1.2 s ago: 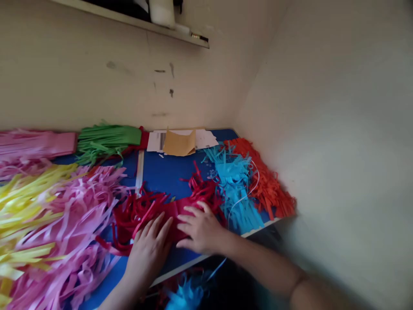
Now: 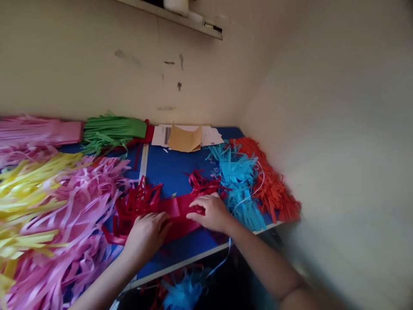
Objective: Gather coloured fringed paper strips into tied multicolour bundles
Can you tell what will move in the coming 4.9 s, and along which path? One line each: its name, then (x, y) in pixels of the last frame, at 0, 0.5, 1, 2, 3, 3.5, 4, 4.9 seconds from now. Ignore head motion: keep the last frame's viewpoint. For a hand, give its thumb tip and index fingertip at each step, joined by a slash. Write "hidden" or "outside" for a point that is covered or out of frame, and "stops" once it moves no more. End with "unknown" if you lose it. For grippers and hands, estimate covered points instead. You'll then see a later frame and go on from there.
red fringed paper sheet (tassel): (178, 214) (176, 212) (174, 207) (176, 205) (173, 206) (172, 205) (170, 201) (174, 202)
left hand: (170, 221)/(170, 223) (162, 220)/(164, 218) (165, 203)/(164, 209) (166, 206)/(168, 208) (167, 215)/(168, 212) (162, 212)/(167, 209) (160, 205)/(155, 210) (165, 200)/(157, 209)
right hand: (187, 219)/(188, 213) (187, 212)/(185, 211) (182, 201)/(185, 201) (185, 201)/(185, 196) (181, 212)/(178, 208) (180, 209)/(176, 204) (183, 198)/(187, 200) (186, 196)/(190, 198)

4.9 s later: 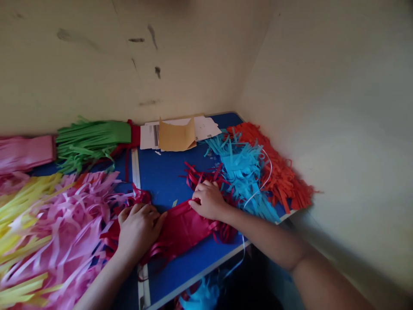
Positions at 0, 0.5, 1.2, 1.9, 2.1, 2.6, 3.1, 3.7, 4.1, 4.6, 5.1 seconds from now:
left hand: (166, 212)/(159, 222) (169, 215)/(173, 217) (162, 228)/(171, 221) (168, 221)/(165, 225) (170, 218)/(165, 225) (172, 225)/(169, 225) (165, 229)/(172, 228) (168, 217)/(164, 226) (168, 219)/(176, 219) (174, 212)/(178, 215) (171, 222)/(173, 222)
right hand: (189, 202)/(194, 202) (186, 207)/(188, 209) (191, 208)/(191, 209) (196, 204)/(200, 204) (196, 199)/(200, 202) (192, 211)/(193, 215) (196, 210)/(197, 212) (194, 204)/(198, 206) (191, 209)/(193, 209) (185, 207)/(188, 206) (195, 209)/(198, 208)

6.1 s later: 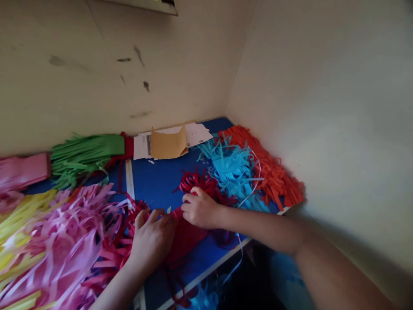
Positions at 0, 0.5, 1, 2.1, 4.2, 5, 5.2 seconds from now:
red fringed paper sheet (tassel): (178, 215) (171, 216) (163, 251) outside hidden outside outside
left hand: (170, 223)/(177, 225) (157, 214)/(166, 211) (107, 283)/(140, 262) outside/(203, 299) unknown
right hand: (185, 214)/(189, 215) (180, 244)/(178, 233) (183, 264)/(172, 255) (203, 296)/(199, 279) (195, 232)/(195, 227) (196, 294)/(200, 288) (202, 294)/(201, 285)

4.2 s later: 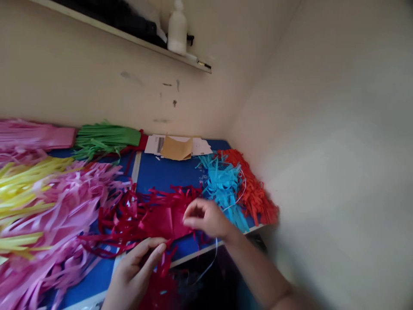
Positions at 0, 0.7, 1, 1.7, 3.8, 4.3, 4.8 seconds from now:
red fringed paper sheet (tassel): hidden (169, 281) (172, 286) (171, 288) (178, 266) (162, 282) (159, 291)
thin white ribbon: (232, 205) (232, 205) (232, 205) (232, 205) (193, 217) (179, 240) (176, 250)
right hand: (185, 214)/(185, 212) (176, 258)/(179, 254) (181, 256)/(182, 250) (181, 258)/(182, 262) (207, 214)/(204, 217) (185, 238)/(182, 245) (179, 251)/(174, 259)

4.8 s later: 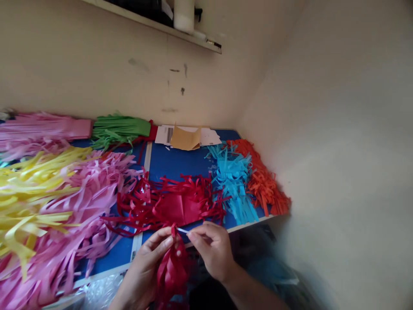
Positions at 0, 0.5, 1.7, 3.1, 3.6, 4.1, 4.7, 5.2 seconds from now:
red fringed paper sheet (tassel): (173, 265) (178, 267) (181, 282) (170, 269) stops
pink fringed paper sheet: hidden hidden hidden (37, 186) (111, 173) (184, 191) (179, 201) (173, 204)
thin white ribbon: (187, 232) (180, 233) (242, 198) (252, 181) stops
left hand: (175, 240)/(172, 230) (181, 246)/(172, 236) (162, 254)/(167, 255) outside (119, 197)/(128, 186) (178, 208)/(189, 200) (160, 212)/(173, 209) (137, 218)/(152, 205)
right hand: (190, 233)/(186, 239) (180, 244)/(176, 231) (260, 144)/(263, 138) (65, 258)/(84, 231) (157, 174)/(125, 176) (237, 189)/(241, 176) (212, 202)/(213, 178) (190, 211)/(181, 208)

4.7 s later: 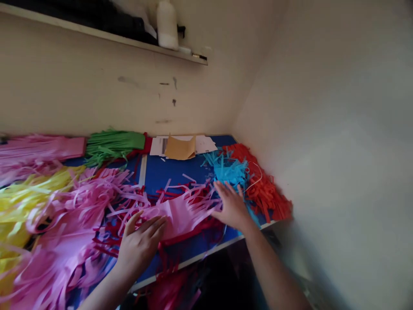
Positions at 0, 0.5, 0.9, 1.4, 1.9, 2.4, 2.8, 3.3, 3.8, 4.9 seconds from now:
pink fringed paper sheet: (176, 215) (169, 219) (179, 221) (177, 221) (178, 221) (185, 214) (179, 217) stops
left hand: (156, 228)/(170, 224) (132, 238)/(147, 222) (177, 235)/(181, 230) (167, 220)/(166, 225) (167, 218)/(165, 226) (170, 221)/(173, 224) (164, 228)/(168, 228) (163, 227)/(166, 227) (166, 217)/(158, 228) (165, 220)/(170, 222)
right hand: (211, 212)/(210, 187) (188, 225)/(178, 222) (190, 231)/(184, 230) (184, 211)/(186, 214) (185, 212)/(187, 214) (195, 202)/(195, 198) (196, 218)/(188, 215) (190, 215)/(190, 214) (186, 207)/(191, 210) (186, 211)/(187, 215)

